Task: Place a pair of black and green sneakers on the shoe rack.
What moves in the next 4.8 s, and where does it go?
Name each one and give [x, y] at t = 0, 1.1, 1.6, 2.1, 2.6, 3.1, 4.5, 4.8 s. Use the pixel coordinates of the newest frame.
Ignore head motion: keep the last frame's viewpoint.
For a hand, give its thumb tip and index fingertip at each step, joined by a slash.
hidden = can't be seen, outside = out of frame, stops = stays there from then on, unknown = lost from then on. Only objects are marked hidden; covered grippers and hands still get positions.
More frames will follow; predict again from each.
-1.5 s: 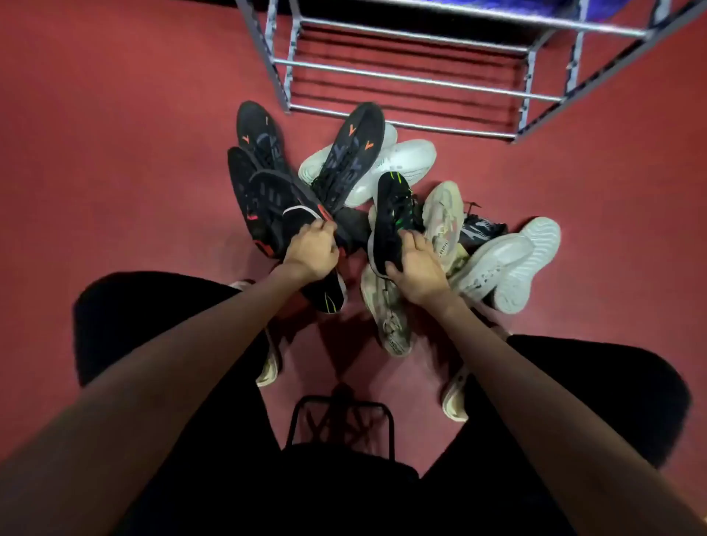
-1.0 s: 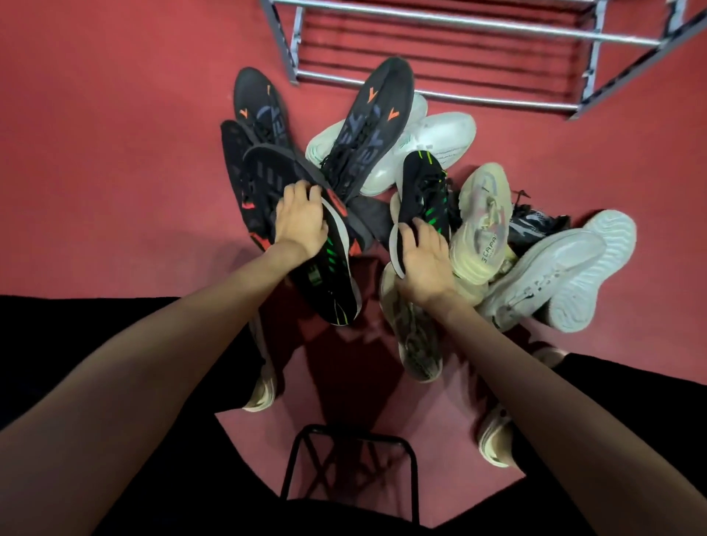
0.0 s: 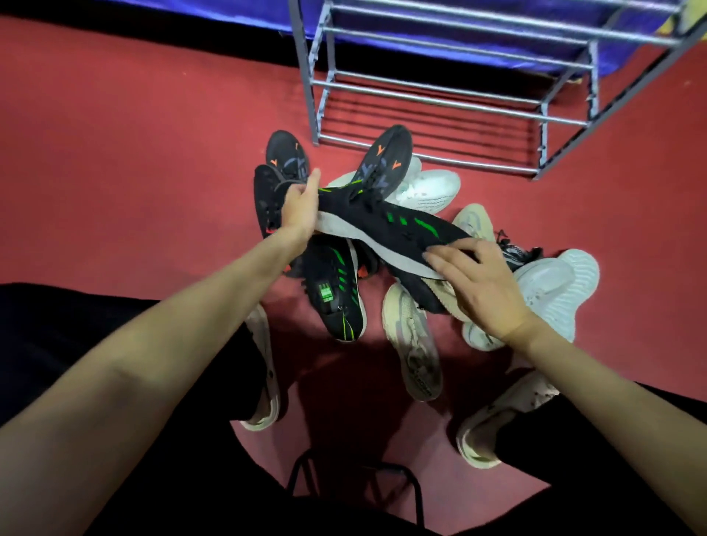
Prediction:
black and green sneaker: [392, 232] [310, 247] [343, 228] [425, 198] [450, 182] [474, 144] [483, 131] [483, 131]
black and green sneaker: [335, 285] [336, 294] [359, 298] [480, 296] [533, 211] [530, 147] [526, 135] [526, 135]
left hand: [319, 169]/[325, 193] [275, 272]/[264, 266] [319, 254]/[313, 247] [403, 224]/[412, 215] [443, 196]/[451, 193] [467, 173]/[476, 164] [481, 164]/[485, 151] [479, 169]/[475, 167]
right hand: [445, 265]/[430, 246] [350, 307]/[362, 304] [383, 292]/[389, 304] [508, 287]/[526, 315] [555, 212]/[562, 227] [554, 166]/[545, 168] [517, 172]/[528, 157] [515, 184]/[531, 164]

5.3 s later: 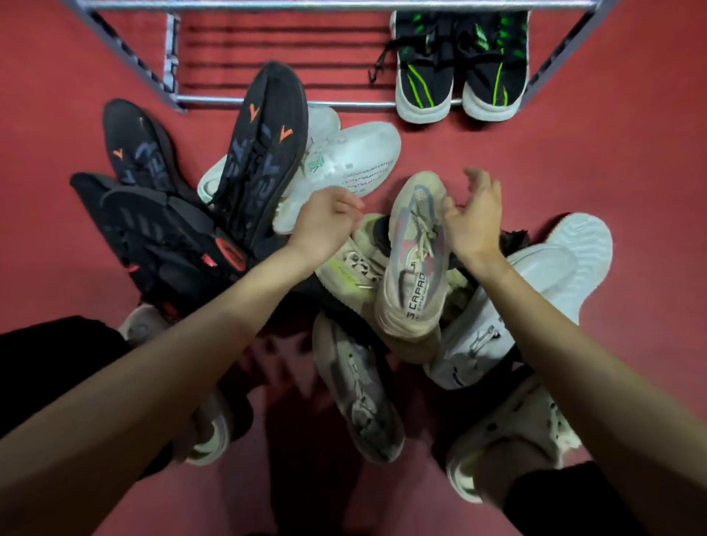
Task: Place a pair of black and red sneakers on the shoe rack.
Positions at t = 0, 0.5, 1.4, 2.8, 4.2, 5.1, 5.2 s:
black and red sneaker: [110, 238] [110, 238] [120, 247] [30, 304] [149, 26] [131, 48] [131, 48]
black and red sneaker: [171, 238] [171, 238] [189, 252] [241, 318] [264, 36] [251, 48] [251, 48]
left hand: [350, 217]/[366, 213] [271, 263]/[283, 249] [158, 298]/[142, 304] [102, 310]/[97, 308] [205, 87]/[213, 82] [243, 138]/[224, 148] [259, 180]/[230, 165]
right hand: [450, 197]/[467, 172] [357, 263]/[372, 227] [231, 273]/[236, 251] [275, 297]/[274, 303] [294, 61]/[294, 66] [271, 90]/[268, 99] [272, 108]/[287, 116]

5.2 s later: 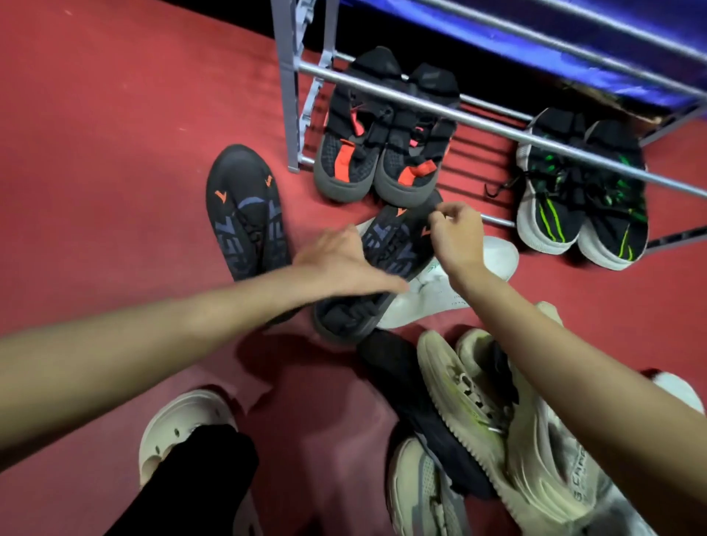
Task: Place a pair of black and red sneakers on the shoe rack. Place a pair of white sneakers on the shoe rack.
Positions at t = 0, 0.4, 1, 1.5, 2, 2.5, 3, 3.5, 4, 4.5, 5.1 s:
black sneaker with orange Y marks: [250, 224] [250, 224] [250, 224] [250, 230] [271, 265] [323, 325] [398, 117] outside outside [368, 28] [368, 28]
black sneaker with orange Y marks: [381, 260] [385, 261] [425, 301] [425, 297] [441, 310] [602, 405] [703, 170] outside [479, 35] [464, 58] [464, 58]
white sneaker with green accents: [342, 264] [342, 264] [342, 264] [342, 264] [342, 264] [342, 264] [342, 264] [342, 264] [342, 264] [342, 264] [393, 253]
white sneaker with green accents: [440, 287] [440, 287] [440, 287] [440, 287] [440, 287] [440, 287] [440, 287] [440, 287] [440, 287] [440, 287] [454, 288]
left hand: [410, 283]/[358, 249] [390, 324]/[355, 287] [319, 286]/[298, 262] [288, 287]/[255, 294] [279, 302]/[282, 294] [292, 366]/[320, 328] [377, 165]/[342, 167] [404, 18]/[358, 28] [364, 43]/[335, 48] [353, 125]/[353, 129] [345, 300]/[344, 254]
right hand: [431, 209]/[425, 213] [411, 234]/[415, 247] [425, 307]/[433, 303] [406, 332]/[445, 309] [410, 349]/[412, 357] [665, 383]/[644, 416] [698, 209]/[699, 244] [539, 47]/[524, 53] [477, 88]/[464, 96] [463, 159]/[470, 153] [415, 330]/[424, 291]

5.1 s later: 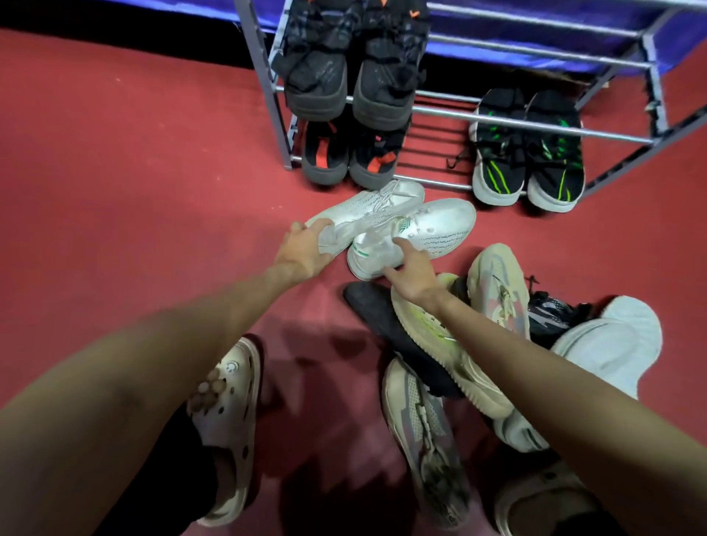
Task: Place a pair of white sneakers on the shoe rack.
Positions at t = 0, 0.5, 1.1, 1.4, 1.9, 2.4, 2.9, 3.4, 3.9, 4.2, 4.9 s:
white sneaker with green accents: [362, 213] [364, 213] [369, 270] [365, 304] [361, 297] [375, 312] [659, 292] outside [656, 44] [671, 37] outside
white sneaker with green accents: [414, 235] [416, 233] [432, 312] [429, 318] [426, 316] [459, 330] outside outside [687, 57] [693, 63] outside
left hand: [331, 255]/[329, 222] [307, 237]/[314, 224] [361, 259]/[352, 266] [370, 302]/[354, 315] [356, 302]/[320, 305] [352, 306]/[347, 301] [505, 267]/[455, 243] [585, 138]/[518, 140] [551, 109]/[536, 117] [572, 92]/[543, 101] [571, 117]/[552, 124]
right hand: [386, 270]/[394, 243] [370, 251]/[374, 248] [439, 300]/[450, 312] [411, 351]/[418, 338] [426, 331]/[442, 356] [459, 325]/[459, 330] outside/[698, 295] [694, 143]/[676, 153] [643, 97]/[628, 106] [654, 92]/[637, 114] [632, 149]/[643, 157]

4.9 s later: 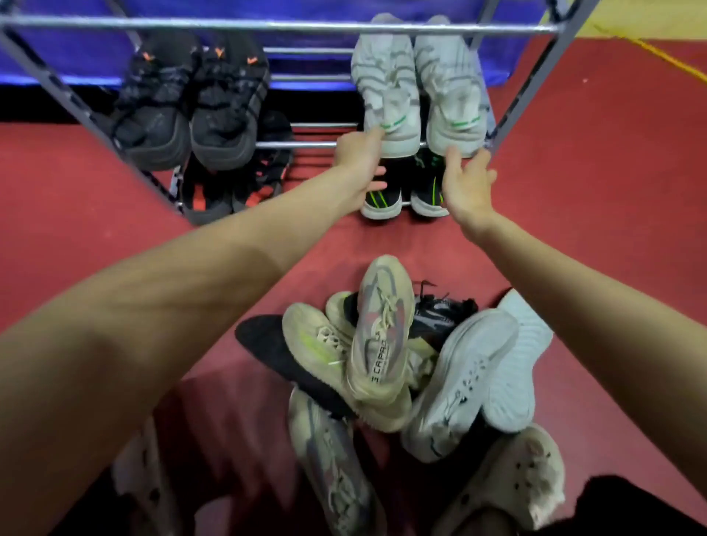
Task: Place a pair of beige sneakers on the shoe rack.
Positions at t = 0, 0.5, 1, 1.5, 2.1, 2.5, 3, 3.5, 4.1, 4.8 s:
beige sneaker with pink and grey panels: [331, 464] [331, 464] [331, 464] [331, 451] [306, 477] [256, 514] [195, 511] outside outside outside
beige sneaker with pink and grey panels: [381, 329] [381, 329] [381, 329] [378, 330] [376, 330] [374, 371] [389, 335] [254, 71] outside outside
left hand: [384, 132]/[382, 140] [337, 331]/[347, 343] [319, 421]/[320, 417] [382, 480]/[311, 477] [343, 514]/[263, 486] [274, 515]/[260, 514] [182, 507]/[173, 527] outside outside outside
right hand: [452, 152]/[475, 156] [400, 338]/[421, 334] [388, 420]/[401, 396] [374, 382]/[385, 383] [350, 355]/[374, 380] [374, 365]/[374, 365] [427, 355]/[411, 347] [257, 94]/[311, 105] outside outside

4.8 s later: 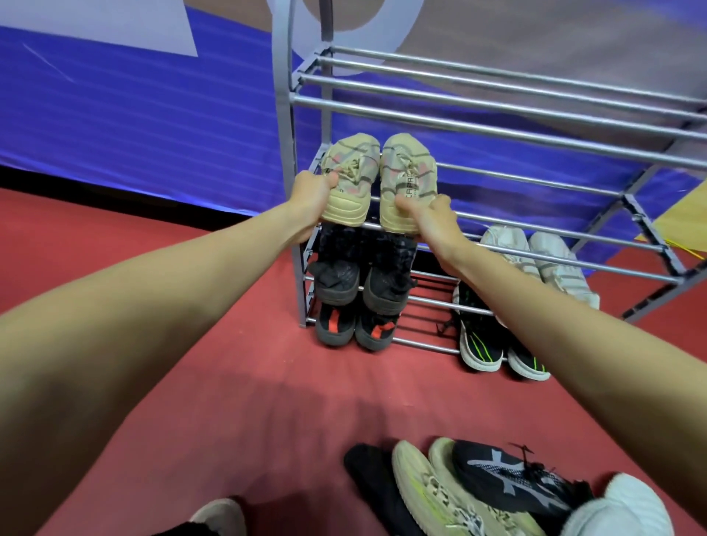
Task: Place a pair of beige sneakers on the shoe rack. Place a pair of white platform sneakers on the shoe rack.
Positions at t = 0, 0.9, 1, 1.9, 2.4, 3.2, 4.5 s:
white platform sneaker: [602, 519] [602, 519] [602, 519] outside outside [565, 524] [513, 397]
white platform sneaker: [643, 505] [643, 505] [643, 505] [643, 505] [643, 505] outside [693, 443]
left hand: [335, 179]/[340, 188] [351, 219]/[324, 193] [356, 263]/[322, 217] outside outside outside outside/[525, 520]
right hand: [391, 197]/[420, 204] [396, 276]/[422, 252] [413, 316]/[434, 283] outside outside outside outside

